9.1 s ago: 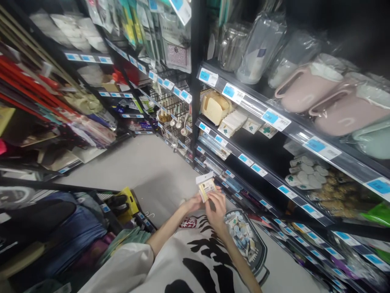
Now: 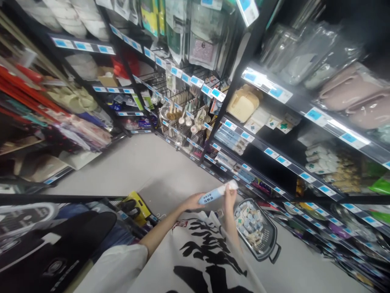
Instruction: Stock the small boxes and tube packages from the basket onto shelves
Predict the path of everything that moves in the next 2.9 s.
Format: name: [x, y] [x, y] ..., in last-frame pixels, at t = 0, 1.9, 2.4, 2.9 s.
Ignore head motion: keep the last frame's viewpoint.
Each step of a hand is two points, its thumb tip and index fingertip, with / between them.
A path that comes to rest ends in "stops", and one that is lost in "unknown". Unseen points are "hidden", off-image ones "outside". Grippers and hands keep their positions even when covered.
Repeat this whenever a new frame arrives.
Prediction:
white and light blue tube package: [218, 193] [189, 183] [191, 181] [209, 178]
left hand: [205, 207]/[208, 195] [209, 211]/[209, 203] unknown
right hand: [228, 186]/[228, 185] [194, 200]/[197, 185] [195, 197]/[196, 187] [204, 193]/[207, 181]

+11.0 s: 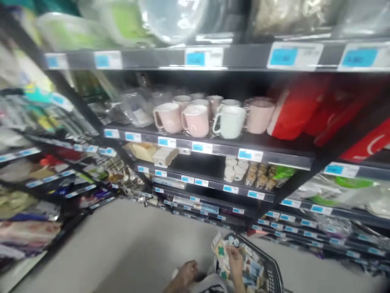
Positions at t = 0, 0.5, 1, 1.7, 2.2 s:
small toothpick box with green clover: hidden [208, 231] [203, 229] [174, 235] [210, 236]

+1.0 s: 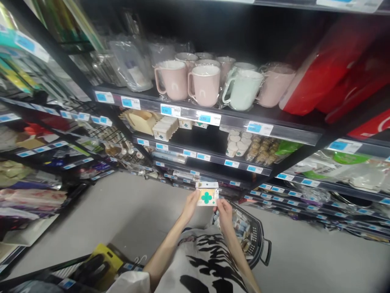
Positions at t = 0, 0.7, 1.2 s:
small toothpick box with green clover: [207, 195] [182, 198] [214, 201]
left hand: [201, 189]/[205, 193] [196, 192]/[191, 195] [207, 195]/[206, 195]

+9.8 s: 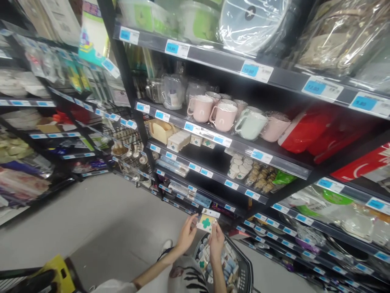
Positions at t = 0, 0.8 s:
small toothpick box with green clover: [207, 221] [198, 214]

